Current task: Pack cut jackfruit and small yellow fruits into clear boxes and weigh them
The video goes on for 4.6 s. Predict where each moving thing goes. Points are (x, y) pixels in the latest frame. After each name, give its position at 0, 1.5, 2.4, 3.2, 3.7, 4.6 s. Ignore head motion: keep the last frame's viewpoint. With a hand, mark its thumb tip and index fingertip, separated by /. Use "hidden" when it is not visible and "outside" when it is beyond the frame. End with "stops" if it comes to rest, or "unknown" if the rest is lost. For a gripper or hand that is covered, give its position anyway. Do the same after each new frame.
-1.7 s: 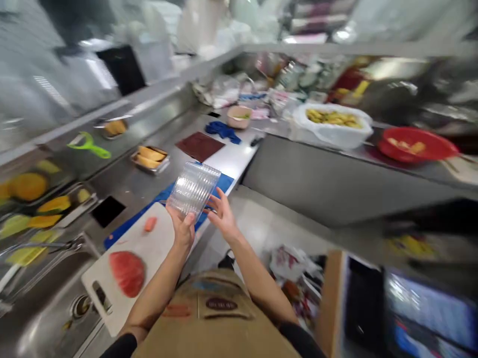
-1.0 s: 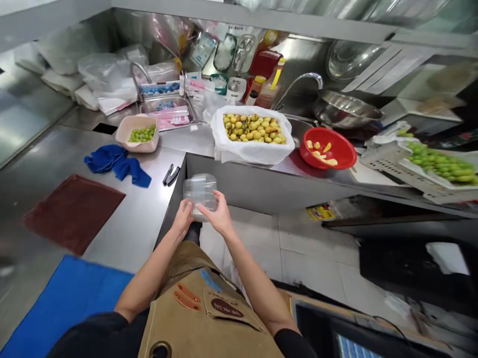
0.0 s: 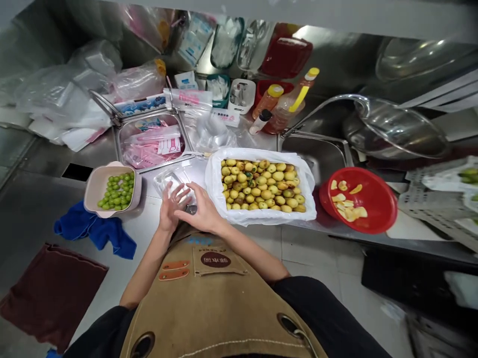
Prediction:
stack of clear plastic boxes: (170, 183) (165, 208) stops
clear plastic box: (181, 197) (200, 192) hidden (208, 199) (209, 198) (205, 199)
left hand: (165, 197)/(171, 183) (180, 186)/(205, 179) unknown
right hand: (174, 216)/(182, 188) (221, 187)/(221, 181) (216, 195)/(211, 183) (227, 210)/(216, 196) (224, 210)/(216, 200) (215, 191)/(211, 182)

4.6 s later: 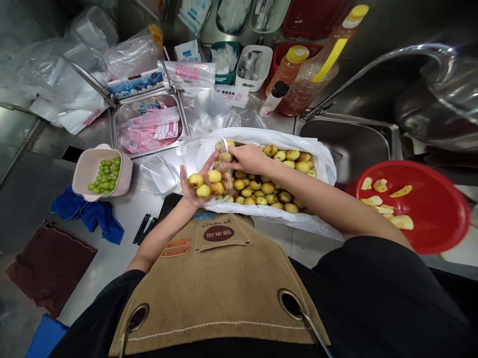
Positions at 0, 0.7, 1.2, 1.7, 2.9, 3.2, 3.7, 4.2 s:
clear plastic box: (206, 170) (210, 169) (207, 173) hidden hidden (211, 174) (215, 176) (336, 327)
right hand: (222, 163)/(220, 153) (243, 143)/(243, 138) (256, 190)/(251, 180) (259, 195)/(252, 182) (254, 160)/(261, 138) (198, 150)/(199, 131) (231, 195)/(235, 176) (313, 353)/(321, 333)

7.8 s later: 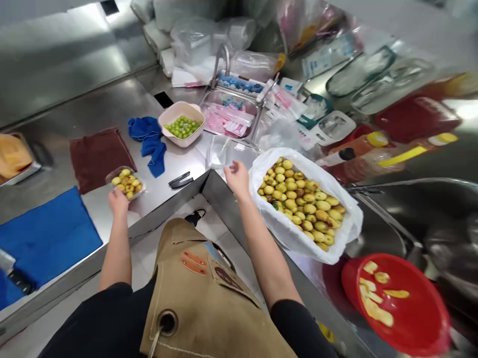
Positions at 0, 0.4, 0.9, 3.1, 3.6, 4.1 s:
stack of clear plastic boxes: (220, 151) (218, 142) (228, 144) (241, 150) stops
clear plastic box: hidden hidden hidden (282, 178) (274, 178) (272, 185)
left hand: (116, 187)/(116, 187) (165, 169)/(159, 165) (208, 146)/(205, 143) (267, 157)/(291, 169) (267, 163)/(276, 167) (260, 166)/(282, 172)
right hand: (223, 161)/(233, 156) (204, 153)/(227, 139) (215, 143)/(235, 136) unknown

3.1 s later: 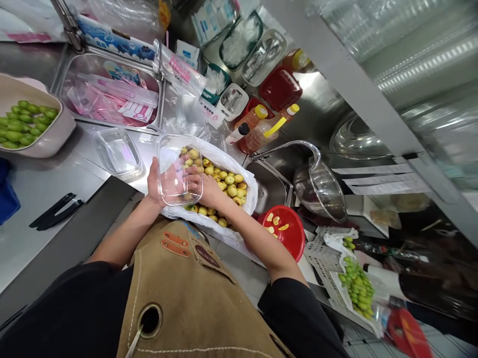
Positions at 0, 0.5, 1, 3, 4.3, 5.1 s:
clear plastic box: (181, 170) (174, 171) (171, 182) (170, 180) (173, 174) (173, 173)
left hand: (156, 150)/(190, 156) (159, 157)/(177, 156) (145, 166)/(183, 160) (141, 162)/(177, 162) (149, 155)/(183, 159) (149, 155)/(179, 160)

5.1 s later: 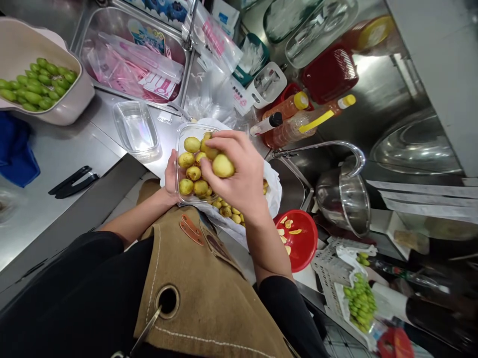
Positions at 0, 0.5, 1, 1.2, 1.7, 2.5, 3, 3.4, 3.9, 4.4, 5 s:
clear plastic box: (198, 164) (201, 158) (261, 260) (256, 353) outside outside outside (198, 297) (62, 244) (65, 221) (65, 221)
small yellow fruit: hidden hidden hidden hidden hidden hidden hidden hidden hidden (6, 273) (183, 243)
left hand: (176, 143)/(205, 150) (175, 144)/(204, 151) (248, 220)/(247, 219) (243, 288)/(236, 272) (181, 341)/(184, 310) (187, 304)/(191, 277) (192, 315)/(192, 296) (190, 293)/(203, 291) (71, 243)/(60, 236) (11, 277)/(6, 262) (166, 172)/(168, 166)
right hand: (206, 157)/(201, 146) (220, 174)/(230, 158) (241, 265)/(240, 247) (228, 331)/(230, 319) outside outside outside/(212, 355) (183, 295)/(196, 274) (95, 236)/(98, 220) (28, 232)/(36, 217) (188, 236)/(184, 233)

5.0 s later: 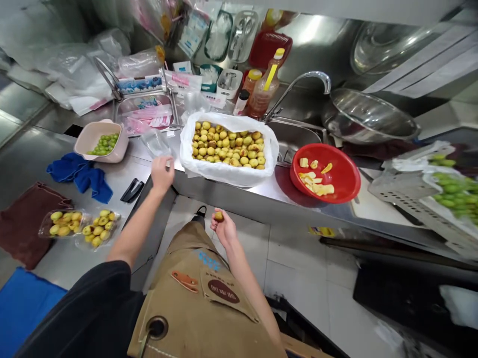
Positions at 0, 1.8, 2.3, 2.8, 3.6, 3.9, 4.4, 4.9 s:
clear plastic box: hidden (215, 114) (208, 128) (219, 121) (204, 131) (197, 136) (210, 139) (203, 141)
left hand: (174, 162)/(175, 160) (197, 121)/(217, 119) (188, 127)/(207, 120) (198, 117)/(216, 114) (185, 130)/(205, 127) (179, 134)/(197, 130) (192, 141)/(208, 134) (184, 142)/(204, 134)

